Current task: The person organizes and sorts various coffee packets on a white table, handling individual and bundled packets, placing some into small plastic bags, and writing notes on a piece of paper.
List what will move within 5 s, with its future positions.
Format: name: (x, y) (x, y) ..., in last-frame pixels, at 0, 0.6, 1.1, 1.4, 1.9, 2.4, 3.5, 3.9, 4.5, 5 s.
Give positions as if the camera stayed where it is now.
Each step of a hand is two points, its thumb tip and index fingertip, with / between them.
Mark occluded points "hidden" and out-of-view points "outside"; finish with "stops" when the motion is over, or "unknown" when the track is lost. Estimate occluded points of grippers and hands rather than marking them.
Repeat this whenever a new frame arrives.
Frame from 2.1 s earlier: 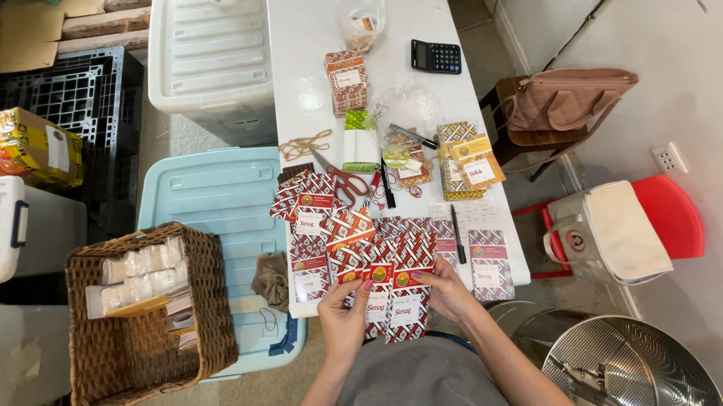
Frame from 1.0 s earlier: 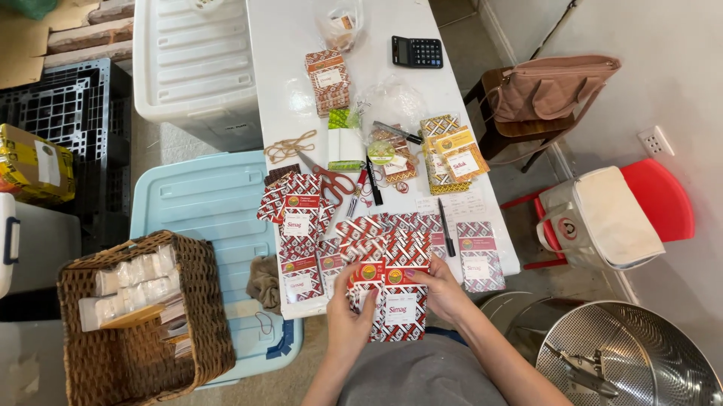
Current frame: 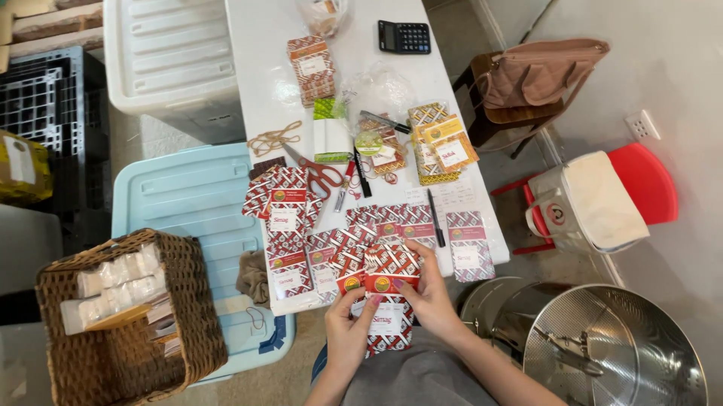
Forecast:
bunch of red patterned coffee packets: (378, 291) (295, 280) (281, 289) (281, 291) (280, 293) (278, 293) (268, 290) (267, 291) (270, 289) (279, 284)
left hand: (377, 297)/(374, 288) (297, 290)/(293, 287) (283, 297)/(276, 294) (283, 301)/(276, 302) (282, 304)/(275, 303) (279, 301)/(276, 304) (269, 301)/(263, 306) (269, 300)/(265, 304) (271, 299)/(264, 302) (281, 294)/(275, 298)
right hand: (398, 282)/(406, 243) (471, 266)/(468, 253) (475, 266)/(472, 251) (460, 264)/(457, 249) (431, 276)/(420, 259) (411, 279)/(397, 262) (384, 284)/(365, 260) (382, 285)/(364, 260) (391, 286)/(376, 251) (450, 289)/(460, 258)

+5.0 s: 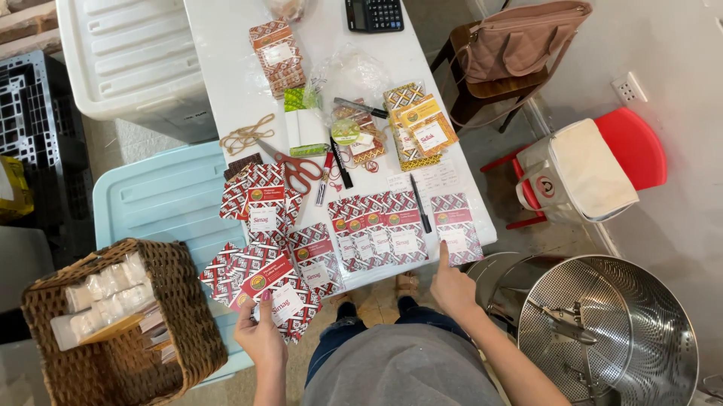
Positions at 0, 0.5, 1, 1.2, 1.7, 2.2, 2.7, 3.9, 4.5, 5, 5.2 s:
bunch of red patterned coffee packets: (263, 286) (266, 285) (267, 283) (264, 285) (262, 288) (261, 288) (262, 286) (254, 295) (242, 304) stops
left hand: (266, 296)/(260, 300) (269, 295)/(263, 297) (271, 294)/(266, 297) (268, 295)/(264, 298) (265, 297)/(262, 303) (264, 297)/(262, 302) (266, 296)/(261, 298) (257, 305)/(256, 307) (246, 312)/(246, 318) stops
right hand: (438, 275)/(446, 243) (436, 276)/(443, 242) (432, 282)/(429, 243) (424, 284)/(414, 242) (403, 285)/(377, 255) (412, 289)/(390, 252) (435, 283)/(434, 241) (393, 283)/(368, 249) (379, 285)/(354, 255) stops

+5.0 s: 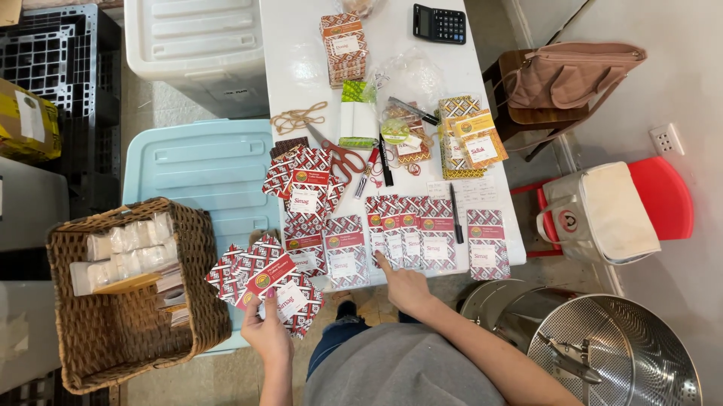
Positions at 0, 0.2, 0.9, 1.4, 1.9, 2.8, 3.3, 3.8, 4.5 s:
bunch of red patterned coffee packets: (267, 283) (267, 283) (264, 283) (238, 297) (216, 301) (229, 298) (270, 287) (300, 276) (360, 297)
left hand: (269, 292)/(268, 295) (269, 291)/(268, 295) (267, 291)/(266, 294) (240, 306)/(240, 312) (218, 311)/(219, 315) (238, 307)/(234, 309) (277, 298)/(274, 295) (300, 302)/(301, 292) (353, 308)/(354, 304)
right hand: (400, 286)/(378, 253) (399, 285)/(378, 253) (397, 286)/(376, 253) (367, 284)/(354, 262) (350, 231)/(343, 200) (323, 247)/(304, 226) (319, 296)/(288, 287) (310, 254)/(313, 225) (452, 218)/(455, 211)

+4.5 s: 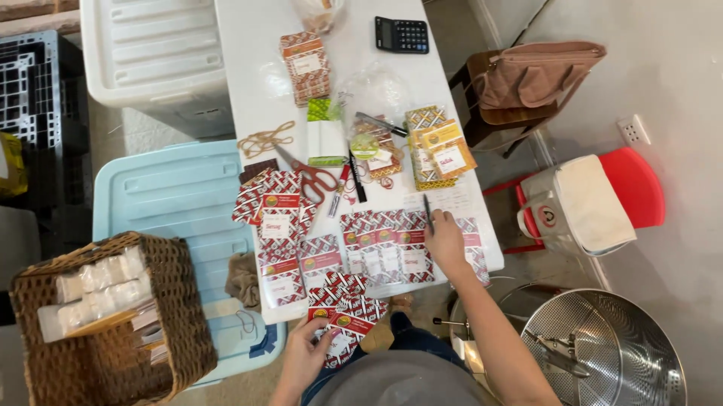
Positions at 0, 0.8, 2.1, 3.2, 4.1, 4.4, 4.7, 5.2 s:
bunch of red patterned coffee packets: (341, 318) (412, 314) (396, 234) (398, 251) (401, 257) (400, 257) (403, 258) (417, 246)
slim black pen: (428, 214) (463, 247) (458, 188) (468, 182) (468, 182) (467, 186) (470, 199) (460, 213)
handwritten paper note: (446, 203) (446, 203) (446, 203) (438, 203) (438, 189) (438, 187) (447, 183) (447, 183)
stack of yellow patterned coffee packets: (438, 148) (438, 148) (438, 146) (435, 123) stops
left hand: (335, 330)/(335, 325) (407, 324)/(407, 321) (393, 239)/(389, 235) (395, 255)/(389, 252) (398, 260)/(392, 256) (397, 260)/(392, 256) (401, 261)/(397, 254) (415, 249)/(409, 243)
right hand: (429, 227)/(431, 220) (467, 249)/(455, 235) (443, 194)/(459, 171) (455, 202)/(464, 184) (460, 181)/(467, 182) (460, 180)/(469, 180) (458, 197)/(464, 201) (451, 213)/(459, 213)

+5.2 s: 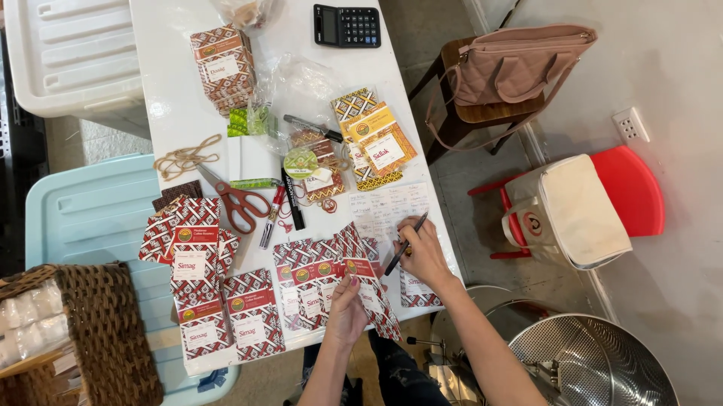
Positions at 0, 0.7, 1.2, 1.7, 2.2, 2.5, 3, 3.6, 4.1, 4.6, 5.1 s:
slim black pen: (406, 244) (408, 248) (436, 265) (434, 239) (421, 238) (421, 239) (421, 239) (421, 240) (419, 240) (420, 240) (429, 232)
right hand: (398, 241)/(406, 243) (397, 245)/(409, 246) (430, 230)/(421, 244) (419, 215)/(408, 230) (398, 218)/(412, 241) (400, 217)/(412, 241) (400, 218)/(412, 241) (398, 219)/(411, 241) (400, 220)/(412, 242) (402, 220)/(412, 242) (406, 213)/(417, 236)

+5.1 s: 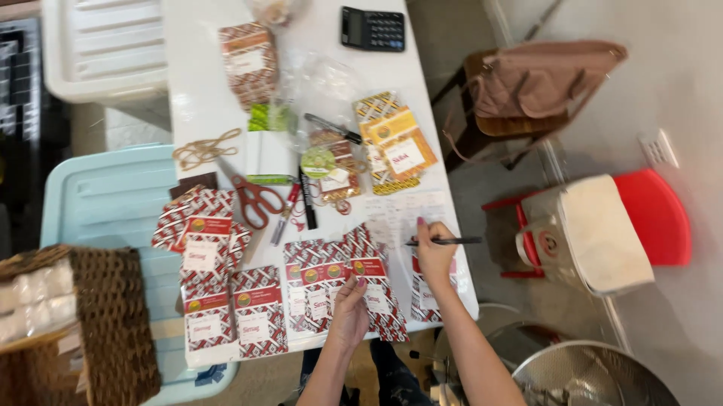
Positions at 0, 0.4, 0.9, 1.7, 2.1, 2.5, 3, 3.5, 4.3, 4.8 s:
bunch of red patterned coffee packets: (373, 282) (375, 281) (351, 281) (327, 286) (331, 284) (316, 285) (316, 304) (310, 311) (290, 304) (284, 315)
slim black pen: (444, 241) (405, 226) (378, 220) (371, 217) (373, 220) stops
left hand: (367, 284)/(362, 274) (370, 278)/(364, 277) (345, 278)/(342, 277) (324, 289)/(318, 290) (327, 288)/(320, 287) (313, 291)/(306, 292) (310, 310)/(301, 307) (305, 315)/(298, 315) (287, 313)/(280, 302) (289, 326)/(282, 309)
right hand: (421, 220)/(430, 245) (406, 233)/(410, 239) (387, 227)/(387, 223) (382, 216)/(379, 217) (389, 222)/(377, 220) (429, 232)/(429, 222) (409, 288)/(452, 247) (412, 290)/(454, 248) (346, 295)/(356, 268) (315, 299)/(328, 291)

